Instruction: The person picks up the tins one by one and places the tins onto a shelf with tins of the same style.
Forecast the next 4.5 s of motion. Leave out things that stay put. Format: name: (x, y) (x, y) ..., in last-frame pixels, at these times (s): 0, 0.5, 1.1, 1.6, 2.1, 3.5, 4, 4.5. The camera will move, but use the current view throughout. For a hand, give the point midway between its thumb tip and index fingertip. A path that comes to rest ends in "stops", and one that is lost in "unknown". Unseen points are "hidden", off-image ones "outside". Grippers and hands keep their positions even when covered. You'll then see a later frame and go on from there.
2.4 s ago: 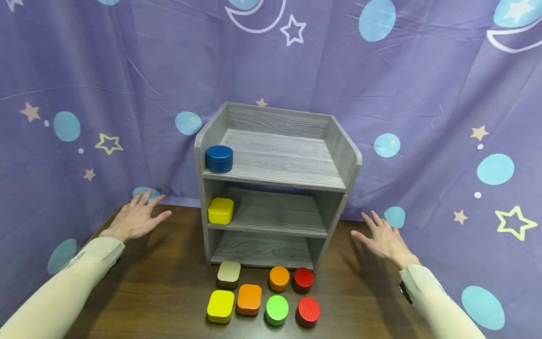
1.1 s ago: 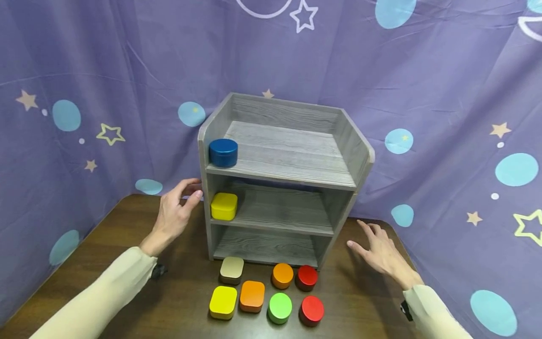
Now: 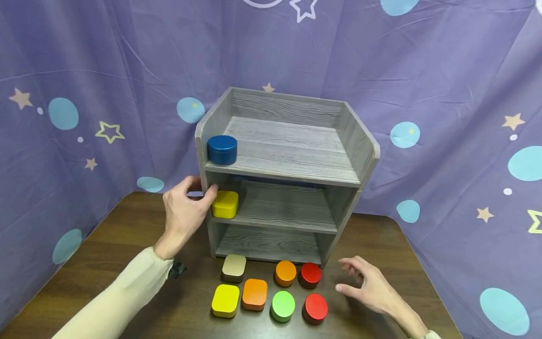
red round tin: (315, 309) (315, 309) (315, 309) (315, 309) (315, 310) (304, 291) (295, 262) (286, 234)
right hand: (331, 275) (324, 301) (313, 310) (309, 310) (307, 311) (296, 291) (287, 263) (278, 236)

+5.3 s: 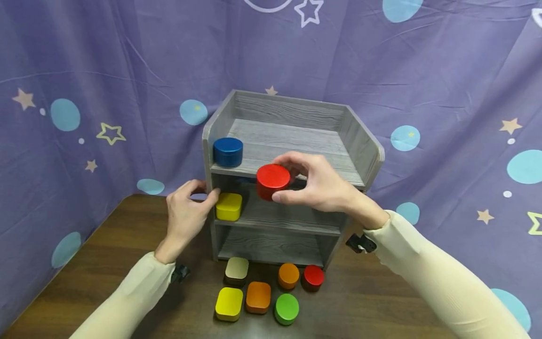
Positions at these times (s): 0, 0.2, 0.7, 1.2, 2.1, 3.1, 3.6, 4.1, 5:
red round tin: (274, 182) (271, 170) (265, 158) (260, 157) stops
right hand: (266, 182) (264, 170) (257, 159) (253, 157) (252, 157) (271, 157) (297, 168) (310, 182) (317, 217)

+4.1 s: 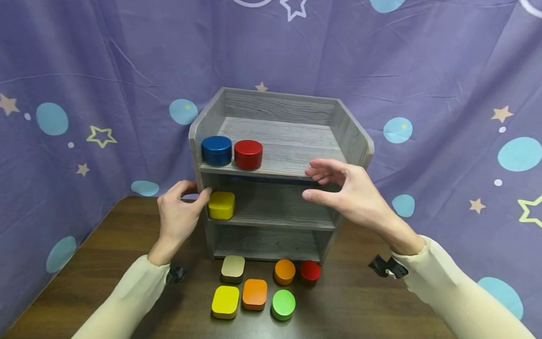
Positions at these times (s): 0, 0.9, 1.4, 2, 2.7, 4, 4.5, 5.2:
right hand: (300, 179) (309, 213) (309, 228) (309, 240) (313, 258) (307, 271) stops

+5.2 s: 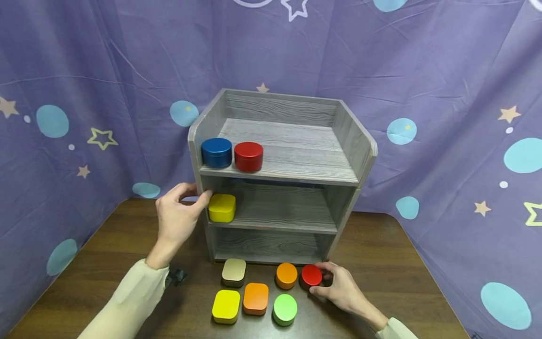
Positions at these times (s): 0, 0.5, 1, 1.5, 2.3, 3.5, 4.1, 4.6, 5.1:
red round tin: (311, 277) (312, 277) (313, 277) (314, 274) (316, 269) (315, 260) (312, 251) (310, 240) (312, 226)
right hand: (306, 278) (307, 279) (308, 278) (308, 275) (308, 269) (308, 260) (305, 253) (305, 242) (304, 226)

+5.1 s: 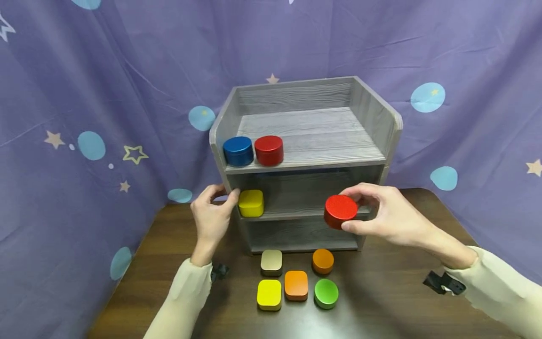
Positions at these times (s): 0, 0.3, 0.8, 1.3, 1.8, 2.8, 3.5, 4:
red round tin: (340, 212) (339, 200) (335, 184) (331, 169) (325, 156) (309, 152) (303, 151) (301, 150)
right hand: (333, 213) (332, 202) (328, 186) (324, 171) (318, 158) (303, 152) (296, 151) (295, 151)

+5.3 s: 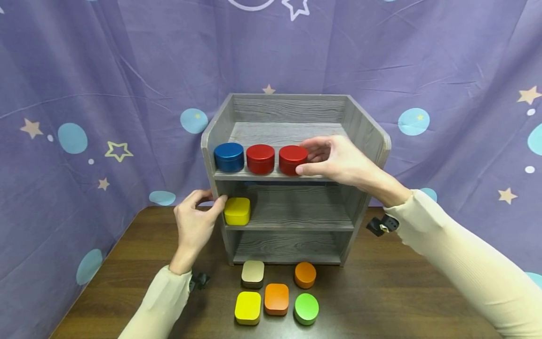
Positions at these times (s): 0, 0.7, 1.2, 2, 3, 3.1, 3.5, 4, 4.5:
right hand: (291, 159) (303, 162) (313, 168) (326, 195) (330, 247) (329, 252) (328, 267) (324, 284) (319, 299)

